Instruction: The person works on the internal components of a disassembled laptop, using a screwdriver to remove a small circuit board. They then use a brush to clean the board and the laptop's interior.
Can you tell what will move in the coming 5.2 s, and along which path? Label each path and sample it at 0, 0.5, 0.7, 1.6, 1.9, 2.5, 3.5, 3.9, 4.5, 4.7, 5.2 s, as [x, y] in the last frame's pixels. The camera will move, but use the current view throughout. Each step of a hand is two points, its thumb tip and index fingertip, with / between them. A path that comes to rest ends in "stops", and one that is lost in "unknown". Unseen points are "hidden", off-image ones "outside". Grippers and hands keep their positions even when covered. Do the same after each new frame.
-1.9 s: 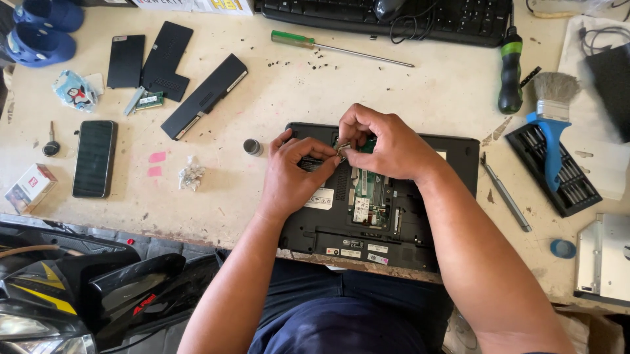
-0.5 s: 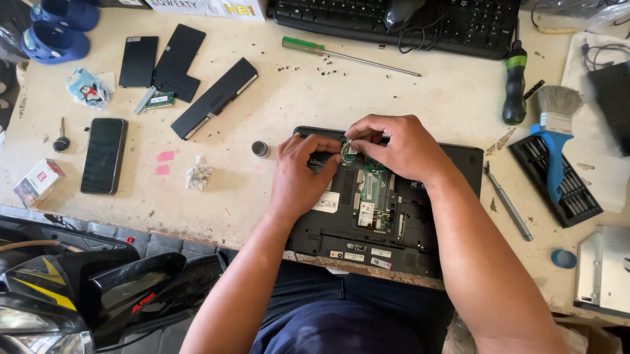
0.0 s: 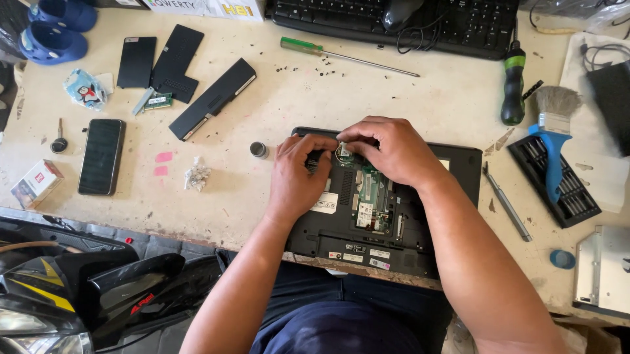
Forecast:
right hand: [345, 144]/[341, 138] [346, 147]/[341, 141] [348, 147]/[342, 142] [349, 148]/[342, 146] [352, 146]/[346, 144] [411, 151]/[406, 136] [468, 225]/[460, 207] [467, 223]/[460, 209] stops

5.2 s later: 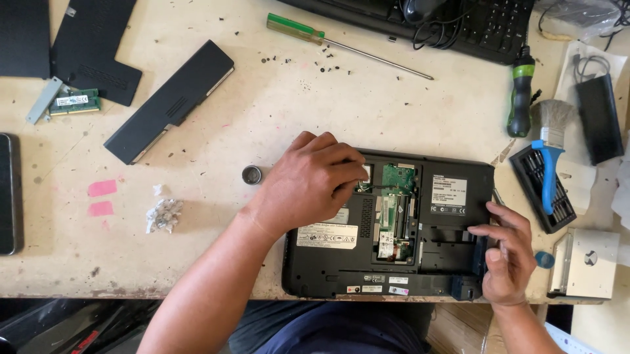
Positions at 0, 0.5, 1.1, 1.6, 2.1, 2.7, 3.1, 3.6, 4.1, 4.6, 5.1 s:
green RAM module: [75, 101] [75, 101] [75, 101] [75, 101] [75, 101] [75, 101] [67, 76] [180, 203] [382, 220] [372, 223] [363, 217]
blue-handled paintbrush: [550, 153] [550, 153] [550, 153] [550, 153] [550, 153] [550, 153] [550, 153] [550, 153] [550, 153] [550, 153] [561, 147]
left hand: [350, 173]/[362, 179] [345, 171]/[377, 167] outside unknown
right hand: [495, 250]/[477, 232] [494, 250]/[476, 231] [499, 250]/[481, 229] [498, 249]/[484, 229] [501, 254]/[486, 233] [500, 254]/[485, 233] [502, 259]/[487, 238] [543, 247]/[535, 242] [510, 238]/[522, 228] [520, 224]/[539, 219] [560, 186]/[577, 174]

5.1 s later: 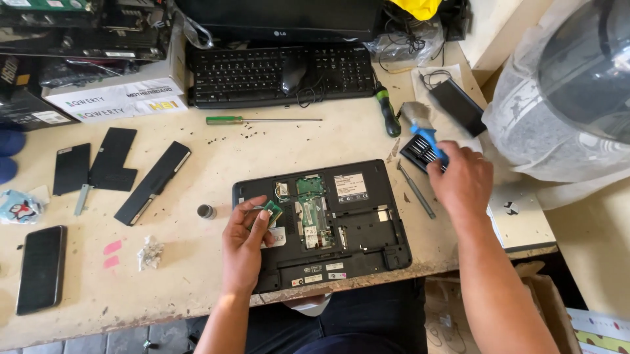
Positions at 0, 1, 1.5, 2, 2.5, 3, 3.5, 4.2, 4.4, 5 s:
green RAM module: [268, 213] [254, 198] [311, 154] [310, 142] [320, 158] [303, 151] [287, 163] [290, 163] [285, 158] [299, 167]
blue-handled paintbrush: [425, 135] [307, 175] [355, 163] [343, 185] [349, 159] [334, 191] [339, 176] [351, 173] [361, 171] [371, 185]
left hand: [263, 215]/[263, 199] [254, 211]/[246, 201] [302, 175]/[297, 170] [296, 158]/[299, 148] [308, 170]/[311, 162] [296, 170]/[298, 156] [280, 176]/[280, 168] [286, 179]/[293, 162] [271, 183]/[285, 154] [302, 180]/[305, 158]
right hand: [435, 160]/[440, 147] [353, 158]/[338, 155] [350, 158]/[335, 128] [328, 180]/[322, 162] [341, 156]/[336, 130] [324, 189]/[318, 171] [331, 178]/[318, 165] [334, 174]/[324, 158] [345, 172]/[333, 152] [346, 186]/[334, 163]

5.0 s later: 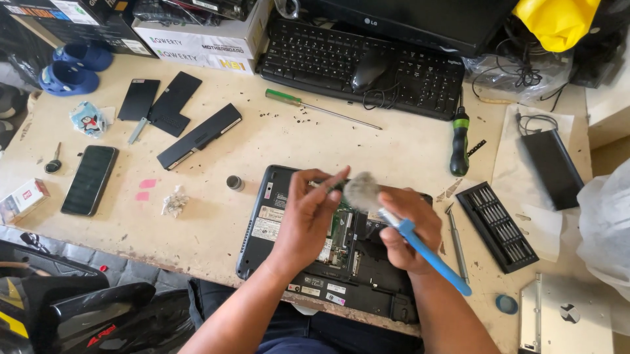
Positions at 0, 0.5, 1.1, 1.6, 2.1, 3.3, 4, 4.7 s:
green RAM module: [335, 186] [328, 187] [308, 182] [333, 183] [329, 178] [335, 177] [338, 186] [321, 175]
blue-handled paintbrush: [408, 232] [377, 213] [398, 204] [415, 222] [390, 201] [395, 208] [404, 216] [389, 215]
left hand: [335, 195]/[347, 173] [325, 188]/[343, 168] [298, 177]/[300, 167] [333, 191]/[337, 197] [328, 185]/[325, 197] [332, 188]/[320, 158] [332, 186]/[332, 182] [307, 172]/[295, 148]
right hand: [380, 225]/[375, 194] [359, 211]/[353, 189] [381, 201]/[376, 178] [393, 220]/[391, 189] [375, 198]/[366, 185] [379, 203]/[368, 185] [384, 211]/[373, 189] [372, 210]/[358, 197]

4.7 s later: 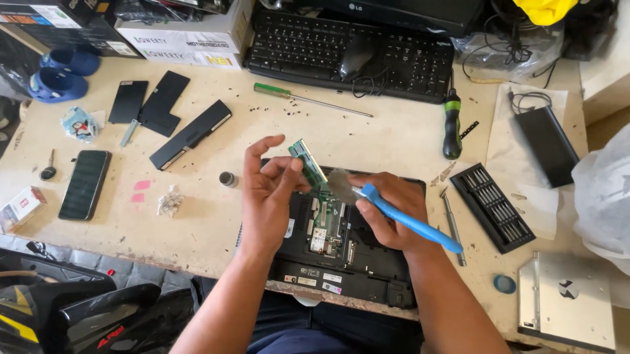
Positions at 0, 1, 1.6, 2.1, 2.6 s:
green RAM module: [308, 164] [326, 169] [330, 170] [323, 173] [319, 173]
blue-handled paintbrush: [378, 200] [379, 194] [368, 187] [370, 195] [361, 197]
left hand: [294, 162]/[281, 139] [326, 183]/[326, 192] [330, 178]/[323, 193] [323, 180]/[317, 190] [318, 183]/[314, 195]
right hand: [360, 196]/[346, 184] [362, 191]/[350, 177] [352, 184]/[345, 171] [353, 195]/[346, 182] [347, 198]/[335, 189]

